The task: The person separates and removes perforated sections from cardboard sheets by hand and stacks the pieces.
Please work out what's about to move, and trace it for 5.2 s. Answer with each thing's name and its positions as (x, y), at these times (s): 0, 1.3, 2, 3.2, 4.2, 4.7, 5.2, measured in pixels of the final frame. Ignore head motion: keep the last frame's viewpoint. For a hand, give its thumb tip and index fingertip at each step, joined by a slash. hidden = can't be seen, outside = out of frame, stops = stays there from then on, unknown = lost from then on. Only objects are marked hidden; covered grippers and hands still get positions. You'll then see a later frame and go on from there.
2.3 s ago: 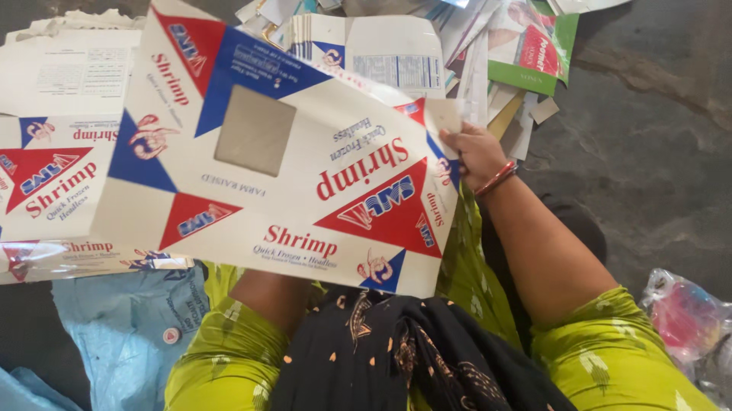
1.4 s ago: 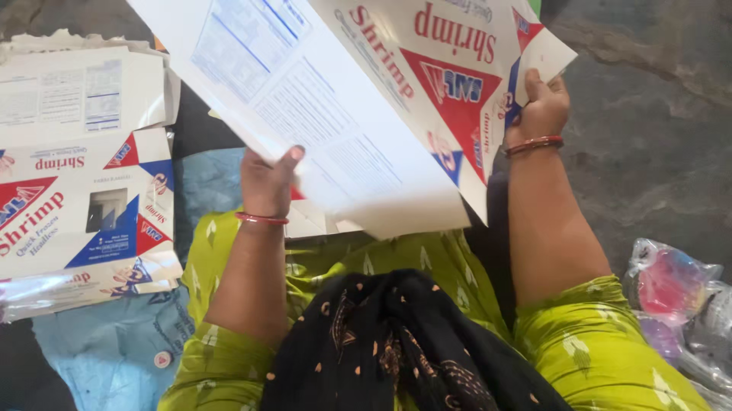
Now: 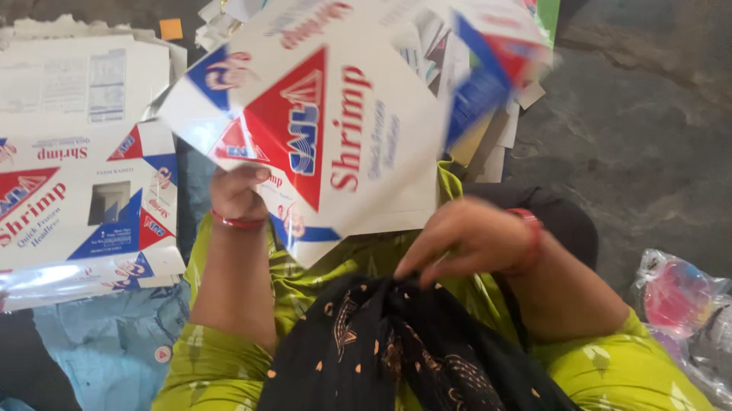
printed shrimp carton: (343, 120) (304, 76) (297, 113) (50, 173) (65, 162) stops
printed shrimp carton: (403, 211) (403, 211) (403, 211) (403, 211) (403, 211) (403, 211) (425, 95)
thin metal blade tool: hidden hidden hidden (435, 104) (415, 128) (380, 154) (342, 181)
left hand: (260, 174)/(250, 126) (272, 135)/(280, 94) (215, 189)/(207, 182) (119, 224)/(58, 226) (349, 188)/(323, 138) (321, 181)/(313, 137) (297, 152)/(301, 131)
right hand: (430, 271)/(417, 262) (434, 105)/(438, 96) (405, 116)/(417, 100) (435, 105)/(437, 106) (419, 133)/(408, 126) (368, 174)/(358, 173) (354, 178)/(351, 180)

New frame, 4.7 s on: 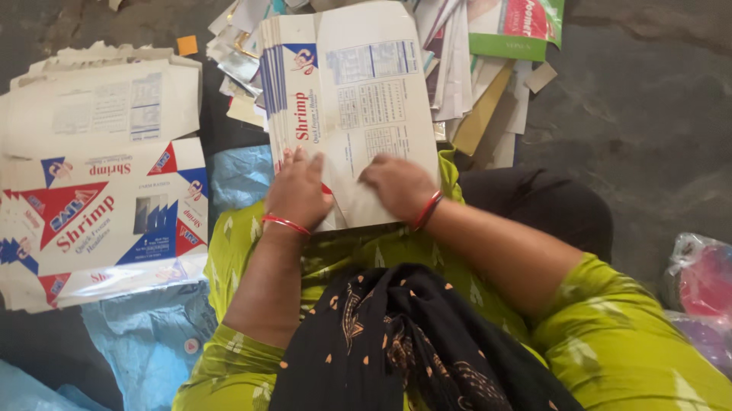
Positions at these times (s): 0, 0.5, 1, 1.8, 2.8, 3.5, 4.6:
printed shrimp carton: (357, 114) (368, 121) (370, 119) (370, 112) (369, 117) stops
thin metal blade tool: (385, 161) (346, 191) (356, 192) (350, 187) stops
left hand: (327, 192)/(317, 148) (300, 165)/(304, 143) (304, 163)/(310, 141) (334, 219)/(333, 177) (327, 204)/(329, 191) (325, 206)/(327, 191) (333, 228)/(325, 205)
right hand: (372, 182)/(363, 182) (358, 187)/(356, 189) (369, 192)/(366, 194) (360, 186)/(359, 186) (364, 179)/(359, 180) (361, 184)/(358, 183) (360, 185)/(350, 184)

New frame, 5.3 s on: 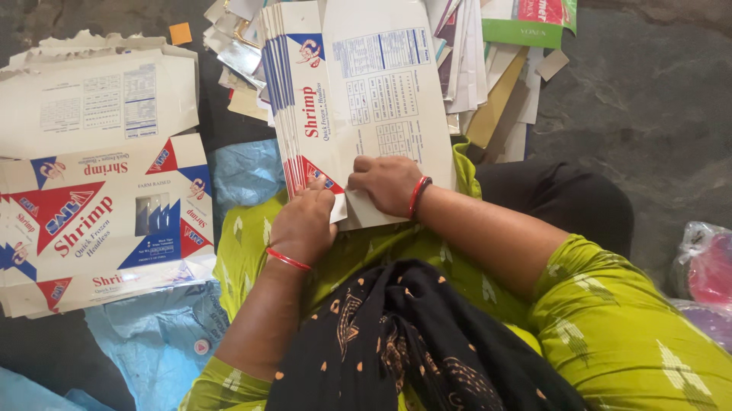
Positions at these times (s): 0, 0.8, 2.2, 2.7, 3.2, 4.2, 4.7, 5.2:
thin metal blade tool: (345, 190) (348, 182) (346, 189) (347, 187) (381, 204) (356, 165) (343, 110) (331, 26)
left hand: (331, 224)/(327, 199) (327, 215)/(326, 187) (332, 213)/(327, 196) (332, 210)/(328, 187) (332, 199)/(327, 177) (337, 201)/(327, 182) (336, 206)/(328, 199) (325, 204)/(323, 199)
right hand: (361, 190)/(354, 189) (364, 183)/(355, 180) (365, 188)/(354, 187) (351, 190)/(357, 181) (348, 261)/(350, 250) (371, 164)/(365, 162) (354, 107)/(349, 108) (349, 18)/(342, 21)

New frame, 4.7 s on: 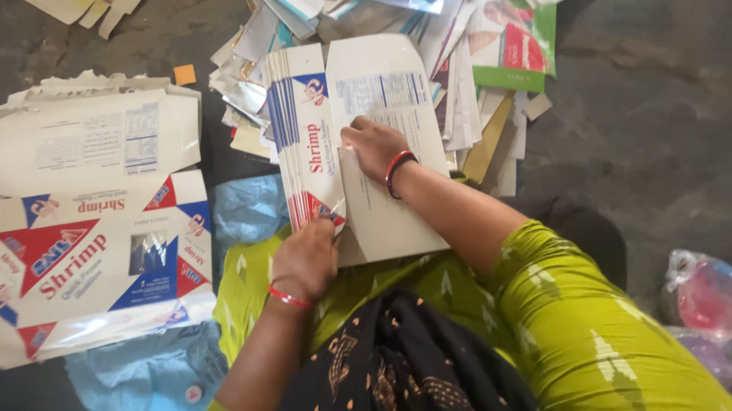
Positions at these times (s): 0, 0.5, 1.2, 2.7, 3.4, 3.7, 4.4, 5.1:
printed shrimp carton: (364, 151) (360, 144) (357, 139) (510, 80) (311, 199) (291, 234) (344, 270) (250, 240)
thin metal blade tool: (342, 147) (331, 71) (391, 97) hidden hidden hidden hidden hidden
left hand: (336, 238)/(328, 232) (326, 237)/(324, 232) (306, 220)/(304, 228) (348, 222)/(329, 196) (291, 170)/(304, 152) (284, 168)/(297, 148) (233, 181)/(244, 167) (139, 173)/(154, 161)
right hand: (352, 144)/(348, 145) (348, 64)/(342, 67) (375, 127)/(375, 121) (596, 60)/(602, 59) (452, 133)/(449, 130) (435, 149)/(424, 144) (456, 140)/(439, 137) (506, 114)/(481, 91)

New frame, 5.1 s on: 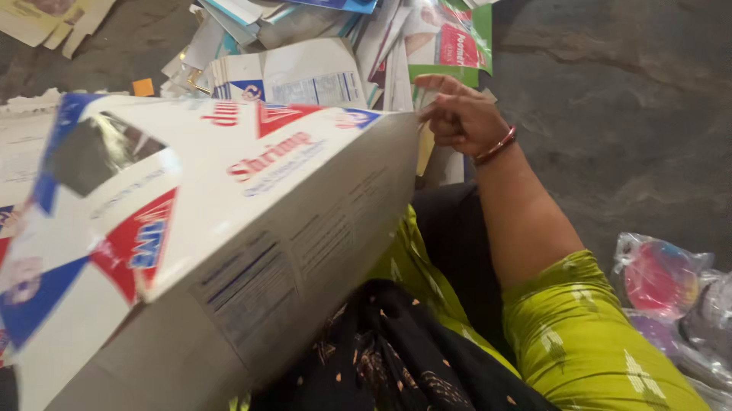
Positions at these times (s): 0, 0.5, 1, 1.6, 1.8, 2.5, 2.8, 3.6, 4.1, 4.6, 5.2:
printed shrimp carton: (206, 234) (181, 174) (217, 180) (211, 164) (123, 172) (46, 216) (31, 216) (34, 203) (42, 198) (29, 208) (29, 208)
printed shrimp carton: (297, 74) (297, 74) (297, 74) (297, 74) (297, 74) (297, 74) (297, 74) (297, 74) (297, 74) (297, 74) (302, 145)
thin metal blade tool: hidden (368, 157) (392, 125) (419, 91) (430, 93) (441, 92) (442, 91) (450, 92) (433, 109) (304, 213) (294, 211)
left hand: (88, 167)/(105, 155) (32, 218)/(50, 205) (130, 288)/(119, 256) (153, 240)/(141, 233) (106, 257)/(81, 257) (77, 300)/(4, 340) (163, 262)/(100, 265) (164, 259)/(131, 241) (155, 252)/(120, 237) (244, 213)/(229, 190) (297, 246)/(262, 201)
right hand: (440, 108)/(419, 89) (368, 188)/(363, 184) (370, 139)/(374, 125) (396, 121)/(401, 106) (408, 108)/(409, 104) (418, 105)/(421, 103) (419, 106)/(421, 103) (428, 111)/(429, 109) (418, 115)/(426, 102) (317, 205)/(315, 209) (304, 207)/(301, 208)

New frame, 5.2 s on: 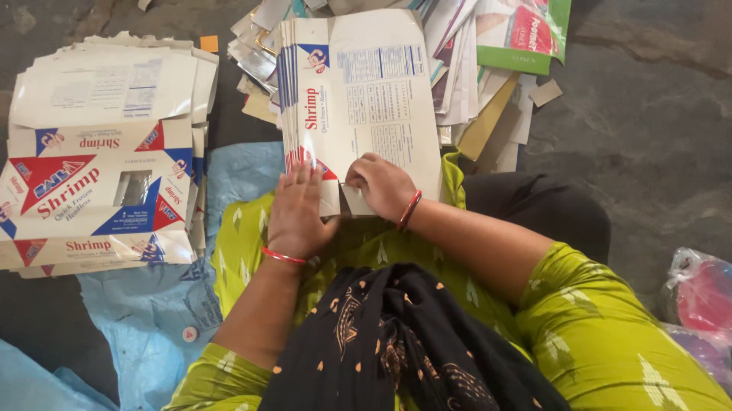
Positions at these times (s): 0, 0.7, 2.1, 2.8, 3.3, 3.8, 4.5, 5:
printed shrimp carton: (364, 114) (365, 110) (362, 108) (366, 109) (365, 107) (360, 116) (346, 112) (346, 114)
thin metal blade tool: (344, 183) (342, 180) (340, 180) (340, 175) (339, 175) (347, 155) (337, 65) (334, 69)
left hand: (342, 219)/(313, 168) (327, 205)/(325, 189) (324, 206)/(319, 196) (326, 202)/(320, 194) (326, 207)/(323, 196) (322, 203)/(323, 193) (326, 200)/(324, 190) (330, 197)/(326, 189)
right hand: (355, 180)/(351, 181) (356, 177)/(352, 176) (352, 177)/(347, 177) (350, 171)/(348, 172) (348, 171)/(348, 170) (353, 151)/(350, 151) (348, 62)/(343, 65) (350, 67)/(341, 69)

